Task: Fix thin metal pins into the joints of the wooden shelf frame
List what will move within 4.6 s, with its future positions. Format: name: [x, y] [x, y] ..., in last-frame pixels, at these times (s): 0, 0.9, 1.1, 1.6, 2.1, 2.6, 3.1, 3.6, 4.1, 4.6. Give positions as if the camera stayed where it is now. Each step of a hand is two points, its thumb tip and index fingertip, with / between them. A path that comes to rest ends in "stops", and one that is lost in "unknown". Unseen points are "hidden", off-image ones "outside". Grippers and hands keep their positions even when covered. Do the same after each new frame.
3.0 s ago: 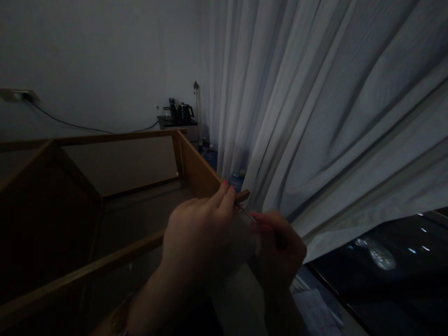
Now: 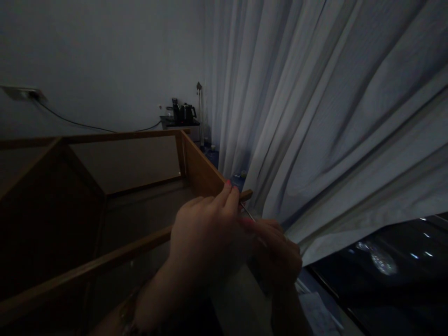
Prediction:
right hand: [249, 237]/[247, 221] [261, 223]/[260, 213] [260, 220]/[261, 210] [251, 239]/[247, 231] [247, 224]/[247, 223] [267, 216]/[259, 205] [255, 222]/[251, 204] [246, 242]/[243, 221] [250, 231]/[244, 214] [261, 215]/[257, 204]

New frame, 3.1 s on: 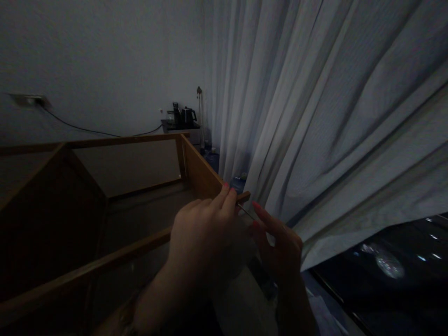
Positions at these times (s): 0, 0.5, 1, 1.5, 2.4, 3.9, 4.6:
right hand: [252, 224]/[248, 206] [243, 244]/[241, 223] [248, 233]/[242, 215] [259, 216]/[255, 206] [259, 219]/[247, 216] [266, 214]/[261, 200] [254, 223]/[258, 218]

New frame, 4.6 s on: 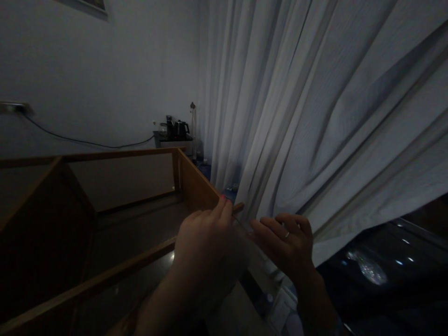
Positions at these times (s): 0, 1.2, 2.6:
right hand: [247, 230]/[251, 226] [243, 228]/[250, 232] [265, 230]/[249, 248]

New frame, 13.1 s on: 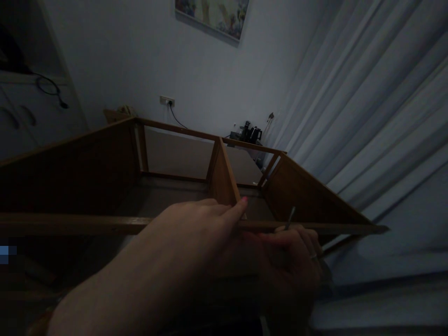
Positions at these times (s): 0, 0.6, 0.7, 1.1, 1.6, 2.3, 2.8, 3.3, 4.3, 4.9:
metal hex key: [290, 219] [311, 225] [325, 238] [302, 263] [264, 249] [250, 247] [251, 248] [247, 248] [254, 270] [250, 249]
left hand: [227, 232]/[251, 206] [215, 233]/[247, 205] [215, 234]/[248, 204] [226, 231]/[247, 203] [225, 230]/[247, 203] [218, 232]/[247, 203] [219, 234]/[245, 204] stops
right hand: [251, 229]/[261, 247] [264, 242]/[269, 228] [266, 254]/[277, 231] [280, 297]/[276, 272] [268, 285]/[252, 271] [248, 286]/[243, 272] [255, 280]/[245, 278] [253, 289]/[242, 275] [236, 308]/[246, 280] [249, 276]/[236, 274]

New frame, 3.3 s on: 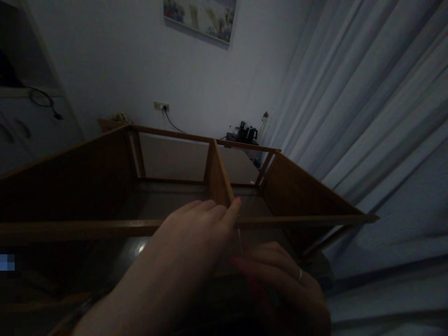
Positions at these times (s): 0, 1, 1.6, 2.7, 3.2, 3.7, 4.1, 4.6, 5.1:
metal hex key: [240, 243] [247, 263] [241, 242] [241, 247] [240, 243] [241, 241] [243, 240] [241, 245] hidden
right hand: [247, 280]/[234, 267] [231, 298]/[240, 272] [239, 266]/[228, 266] [242, 280]/[226, 271] [248, 290]/[223, 269] [223, 273]/[230, 274] [258, 249]/[247, 251] [246, 282]/[231, 274] [334, 319]/[278, 295]

